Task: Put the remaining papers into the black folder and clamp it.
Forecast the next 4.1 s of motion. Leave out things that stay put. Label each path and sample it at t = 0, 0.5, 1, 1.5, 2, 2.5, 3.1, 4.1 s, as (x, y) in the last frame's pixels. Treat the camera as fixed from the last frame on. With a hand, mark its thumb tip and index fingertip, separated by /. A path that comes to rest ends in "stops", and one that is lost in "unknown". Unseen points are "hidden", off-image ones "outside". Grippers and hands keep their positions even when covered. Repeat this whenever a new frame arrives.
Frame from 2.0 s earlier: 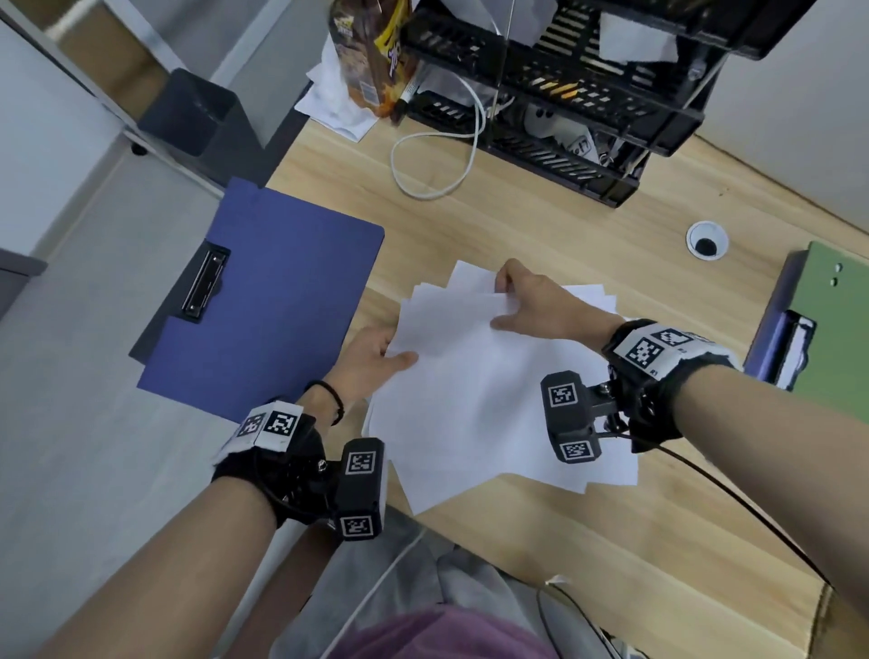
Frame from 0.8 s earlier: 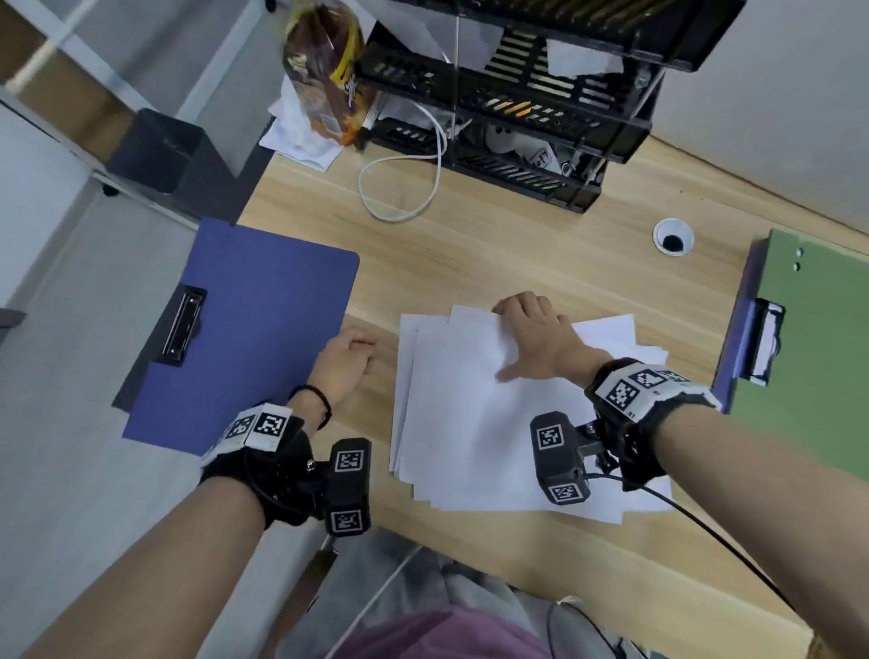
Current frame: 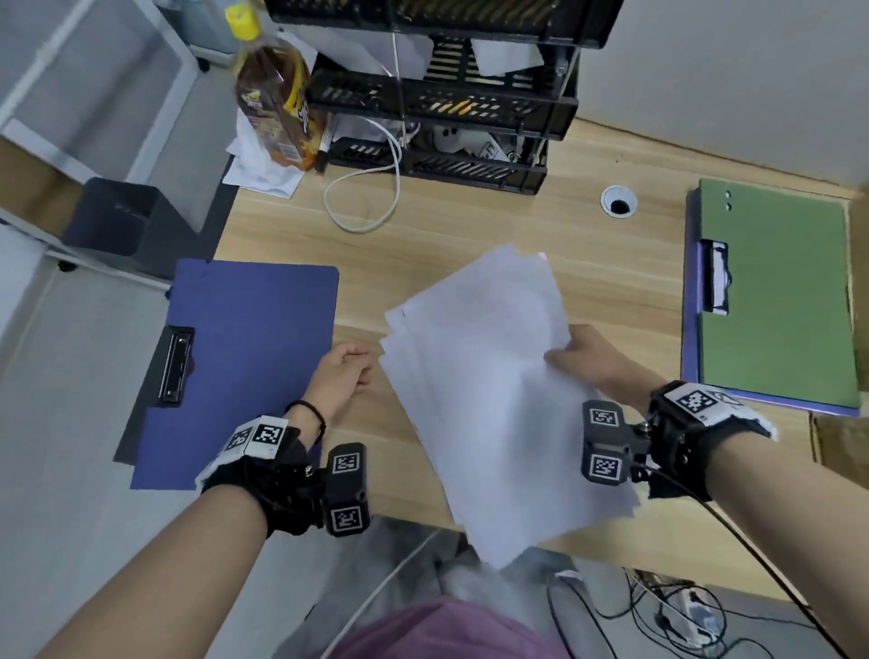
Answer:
stack of white papers: (496, 401) (502, 278) (526, 318) (543, 317) (550, 306) (559, 399) (531, 356) (569, 312)
left hand: (366, 355)/(369, 349) (440, 279)/(430, 250) (456, 324)/(455, 283) (483, 314)/(473, 265) (486, 303)/(482, 268) (493, 303)/(463, 239) (435, 301)/(437, 292) (481, 319)/(480, 301)
right hand: (552, 359)/(537, 355) (566, 295)/(564, 265) (591, 338)/(593, 307) (634, 329)/(627, 282) (638, 320)/(614, 289) (637, 345)/(651, 371) (656, 381)/(641, 369) (649, 343)/(646, 315)

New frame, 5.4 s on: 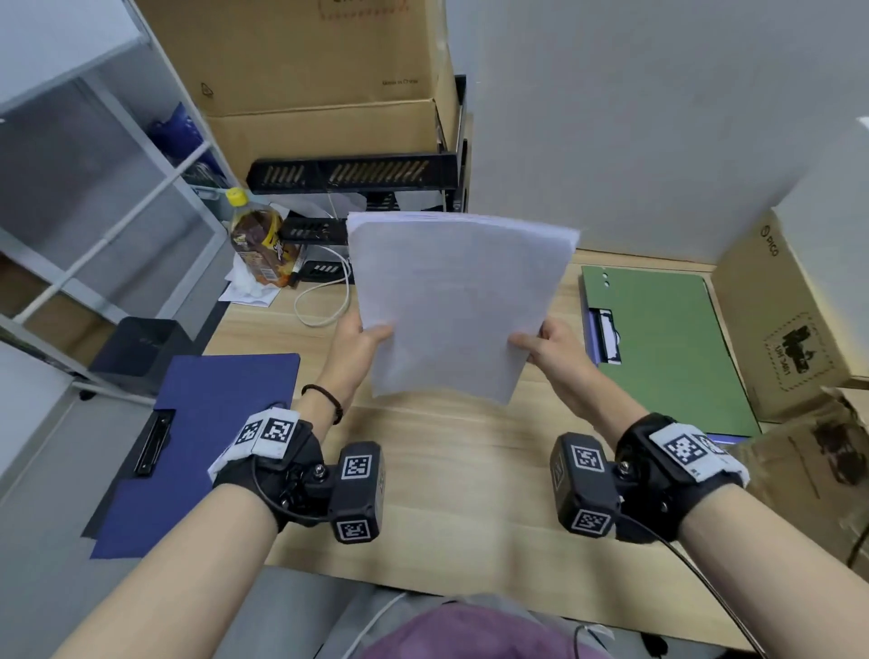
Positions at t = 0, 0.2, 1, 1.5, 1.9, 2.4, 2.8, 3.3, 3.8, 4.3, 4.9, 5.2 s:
stack of white papers: (455, 304) (442, 351) (407, 370) (319, 428) (293, 428) (390, 416) (526, 435) (571, 452) (540, 372) (413, 350) (427, 438) (407, 442)
blue clip folder with black inside: (197, 444) (197, 444) (197, 444) (197, 444) (194, 448) (330, 434) (475, 469) (514, 482) (487, 467) (445, 455) (363, 434) (320, 448)
left hand: (390, 327)/(393, 298) (372, 340)/(379, 318) (336, 350)/(338, 360) (194, 434)/(210, 420) (171, 444)/(186, 428) (280, 410)/(292, 409) (436, 428)/(443, 433) (457, 421)/(467, 433) (430, 444)/(438, 435) (365, 423)/(384, 427) (260, 421)/(267, 420) (231, 425)/(219, 395)
right hand: (512, 340)/(498, 321) (503, 365)/(488, 346) (453, 374)/(442, 376) (354, 421)/(349, 423) (328, 428)/(321, 429) (419, 422)/(414, 426) (563, 445)/(556, 449) (609, 472)/(600, 470) (566, 389)/(546, 380) (436, 375)/(419, 371) (459, 452)/(457, 454) (441, 443)/(436, 440)

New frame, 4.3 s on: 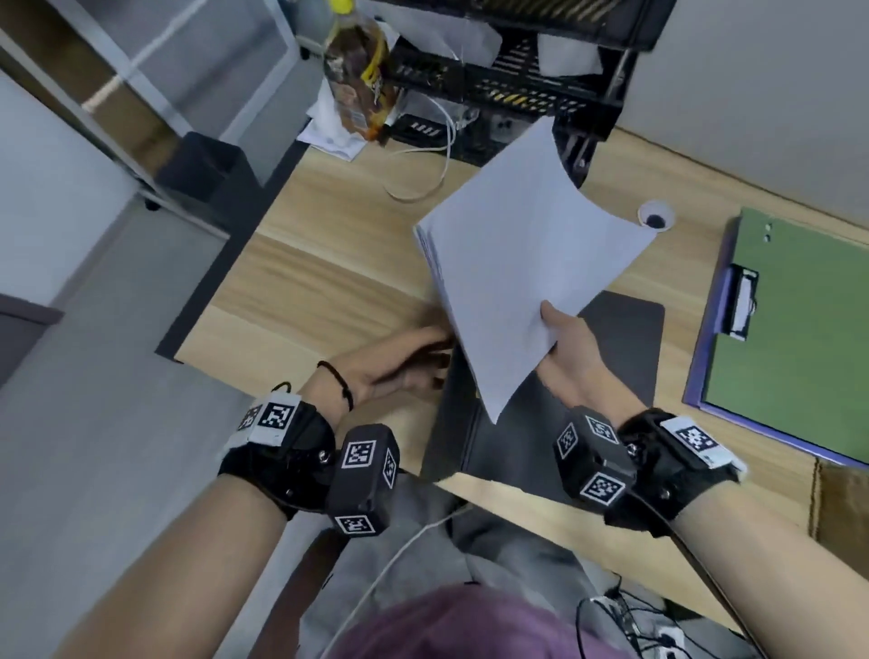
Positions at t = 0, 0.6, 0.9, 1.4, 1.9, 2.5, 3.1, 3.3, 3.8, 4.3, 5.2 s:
stack of white papers: (523, 265) (500, 358) (480, 357) (499, 387) (516, 404) (533, 407) (527, 390) (529, 386) (523, 385) stops
blue clip folder with black inside: (536, 397) (438, 338) (388, 337) (384, 344) (412, 355) (447, 365) (448, 364) (448, 364) (445, 365) stops
left hand: (454, 335)/(472, 345) (334, 294)/(339, 293) (303, 289)/(293, 252) (368, 357)/(350, 296) (437, 350)/(419, 340) (459, 359)/(448, 361) (460, 359)/(449, 362) (463, 360)/(451, 361) (467, 362)/(448, 366) (468, 364)/(451, 362) (399, 324)/(405, 330)
right hand: (542, 301)/(520, 290) (531, 383)/(524, 382) (515, 370)/(509, 363) (546, 398)/(530, 392) (568, 404)/(550, 404) (595, 407)/(577, 400) (588, 396)/(573, 403) (587, 391)/(572, 398) (584, 390)/(565, 391) (583, 391)/(564, 390) (520, 360)/(514, 364)

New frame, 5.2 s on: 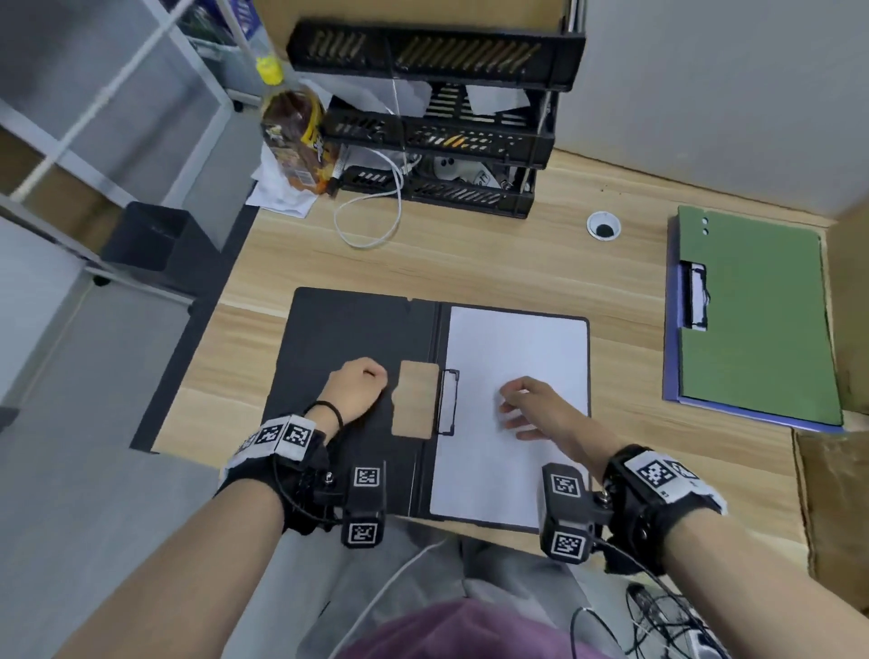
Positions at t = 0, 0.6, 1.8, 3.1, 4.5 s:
blue clip folder with black inside: (429, 406) (408, 389) (501, 363) (621, 329) (769, 318)
left hand: (381, 375)/(389, 379) (256, 379)/(254, 368) (421, 393)/(427, 393) (523, 329)/(524, 319) (676, 350)/(693, 318)
right hand: (506, 390)/(501, 395) (433, 384)/(442, 381) (587, 424)/(584, 426) (683, 435)/(668, 417) (760, 412)/(754, 413)

